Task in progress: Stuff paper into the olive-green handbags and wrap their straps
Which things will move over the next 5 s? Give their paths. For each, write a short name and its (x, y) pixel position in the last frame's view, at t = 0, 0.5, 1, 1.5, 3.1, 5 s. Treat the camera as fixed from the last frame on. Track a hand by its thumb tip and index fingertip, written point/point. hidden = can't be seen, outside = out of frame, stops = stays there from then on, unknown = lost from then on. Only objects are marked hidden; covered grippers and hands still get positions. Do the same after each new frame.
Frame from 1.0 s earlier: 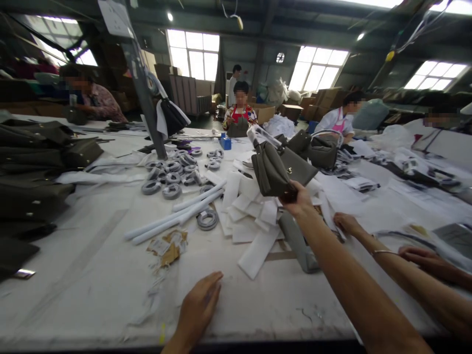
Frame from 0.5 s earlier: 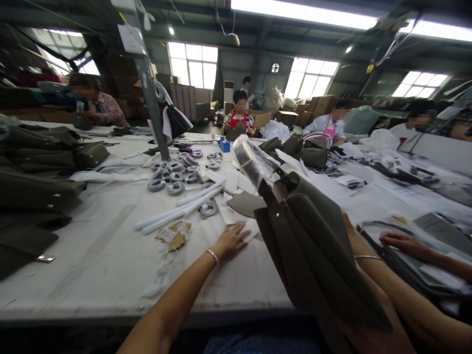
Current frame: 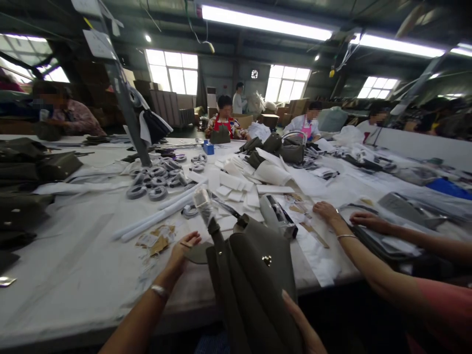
olive-green handbag: (237, 222) (229, 272) (230, 267) (224, 270) (230, 266) hidden
left hand: (200, 231)/(200, 230) (192, 282)/(184, 262) (204, 280)/(203, 255) (219, 306)/(223, 272) (219, 291)/(225, 267) unknown

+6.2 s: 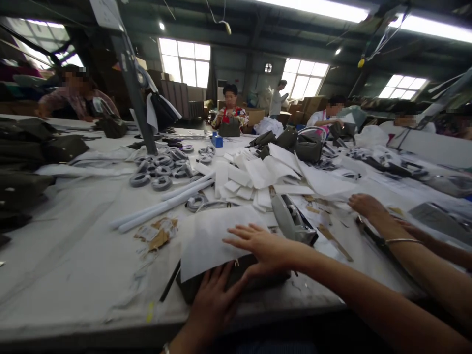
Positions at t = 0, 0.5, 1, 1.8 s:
thin white wrapping sheet: (220, 239) (225, 228) (225, 255) (233, 253)
left hand: (237, 294)/(247, 275) (236, 298)/(248, 277) (234, 300)/(246, 280) (231, 302)/(242, 283)
right hand: (245, 278)/(225, 239) (247, 254)/(232, 244) (246, 279)/(249, 272) (243, 283)/(231, 256)

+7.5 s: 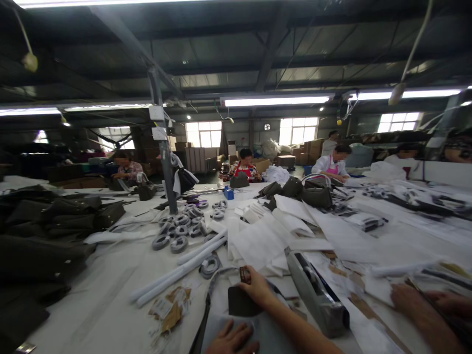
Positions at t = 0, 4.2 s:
olive-green handbag: (240, 325) (252, 345)
thin white wrapping sheet: (240, 332) (254, 348)
left hand: outside/(258, 346) outside
right hand: (243, 284)/(242, 269) (292, 278)/(277, 255)

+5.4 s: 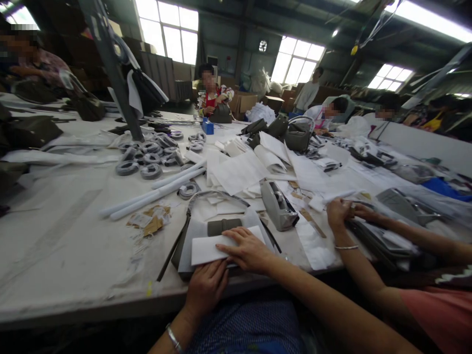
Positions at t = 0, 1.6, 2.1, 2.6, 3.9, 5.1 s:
white foam pad: hidden hidden (195, 159) (166, 171) (226, 240) (227, 243)
left hand: (225, 271)/(229, 260) (240, 267)/(236, 242) unknown
right hand: (228, 261)/(218, 246) (209, 197)/(203, 192) (191, 177)/(185, 170) (201, 175)/(191, 166) (257, 273)/(247, 265) (269, 260)/(270, 246)

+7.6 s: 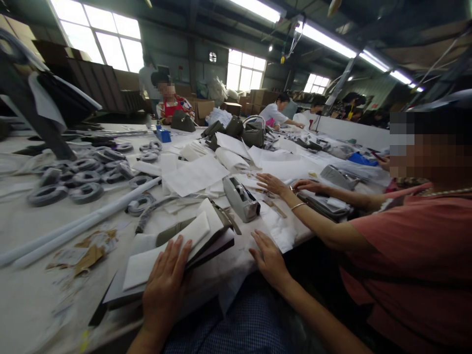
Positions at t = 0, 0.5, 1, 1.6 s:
olive-green handbag: (170, 260) (169, 258) (173, 256) (183, 259)
thin white wrapping sheet: (166, 254) (165, 253) (170, 250) (181, 255)
white foam pad: (167, 250) (166, 251) (171, 248) (184, 254)
left hand: (185, 266)/(188, 244) (187, 266)/(188, 243) (182, 267)/(191, 244) (191, 272)/(207, 252)
right hand: (249, 252)/(248, 240) (209, 285)/(202, 260) unknown

